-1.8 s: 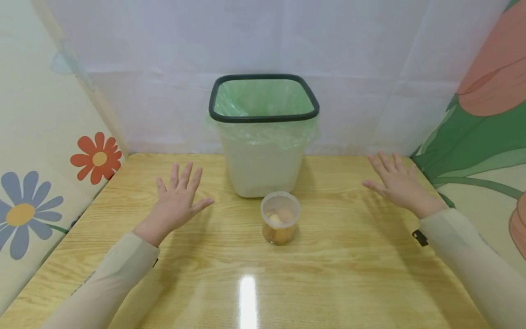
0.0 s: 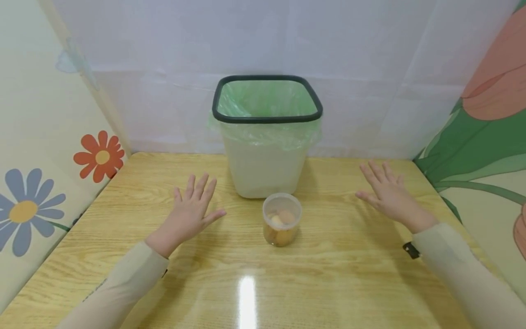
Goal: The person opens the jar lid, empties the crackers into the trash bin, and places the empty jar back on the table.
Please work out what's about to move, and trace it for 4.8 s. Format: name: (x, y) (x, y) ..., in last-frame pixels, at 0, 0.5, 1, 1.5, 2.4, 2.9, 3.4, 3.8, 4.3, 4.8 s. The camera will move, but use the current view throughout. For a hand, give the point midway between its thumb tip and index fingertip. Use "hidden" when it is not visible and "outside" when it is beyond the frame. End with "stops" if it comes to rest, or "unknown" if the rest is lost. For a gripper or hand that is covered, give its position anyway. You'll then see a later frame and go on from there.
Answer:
right hand: (349, 178) (345, 181) (340, 182) (335, 186) unknown

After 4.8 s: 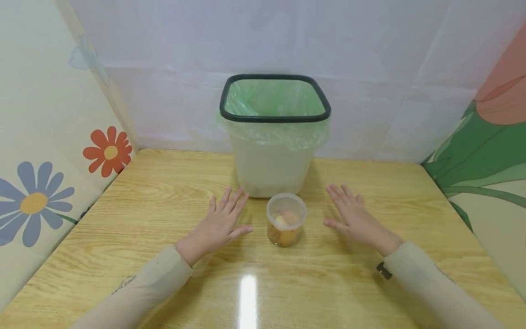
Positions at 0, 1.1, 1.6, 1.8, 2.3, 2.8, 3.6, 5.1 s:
left hand: (241, 211) (245, 212) (247, 213) (249, 213) (252, 214) (257, 214) (263, 209) (279, 207)
right hand: (317, 204) (310, 208) (309, 210) (308, 212) (303, 213) (301, 215) (295, 216) (281, 212)

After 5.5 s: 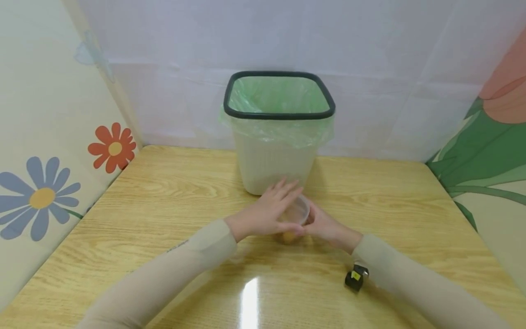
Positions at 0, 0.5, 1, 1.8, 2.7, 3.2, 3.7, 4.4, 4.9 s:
left hand: (293, 209) (297, 212) (297, 212) (298, 211) (298, 208) (298, 208) (297, 209) (300, 218) (300, 216)

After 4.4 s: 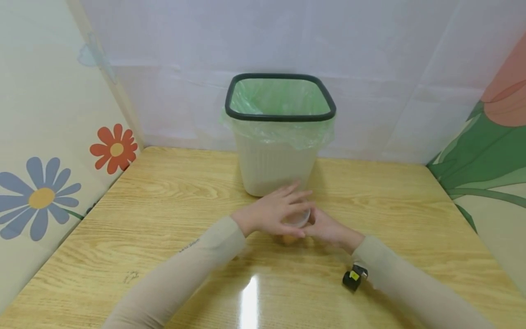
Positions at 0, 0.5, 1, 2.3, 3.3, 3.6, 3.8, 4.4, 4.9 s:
left hand: (300, 219) (301, 218) (302, 217) (304, 210) (302, 206) (303, 206) (303, 206) (297, 208) (293, 214)

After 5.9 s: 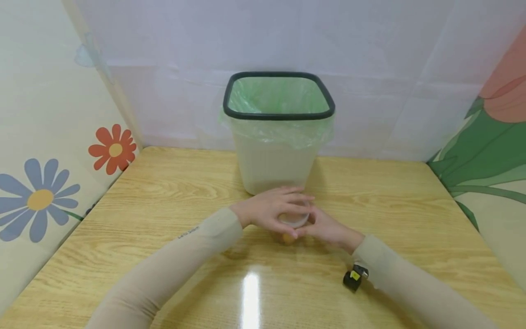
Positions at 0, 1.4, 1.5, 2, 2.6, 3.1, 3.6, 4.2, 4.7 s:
left hand: (295, 223) (300, 219) (301, 218) (302, 216) (303, 214) (303, 212) (304, 211) stops

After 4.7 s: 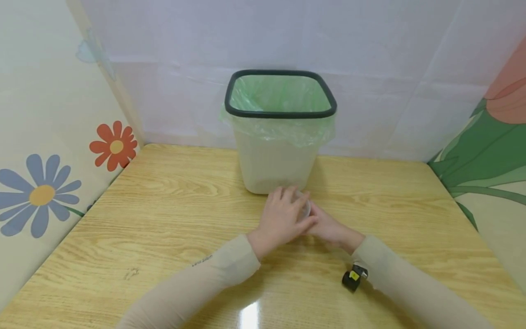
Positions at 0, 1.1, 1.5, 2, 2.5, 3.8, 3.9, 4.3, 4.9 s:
left hand: (304, 206) (304, 203) (303, 203) (303, 210) (297, 216) (293, 221) stops

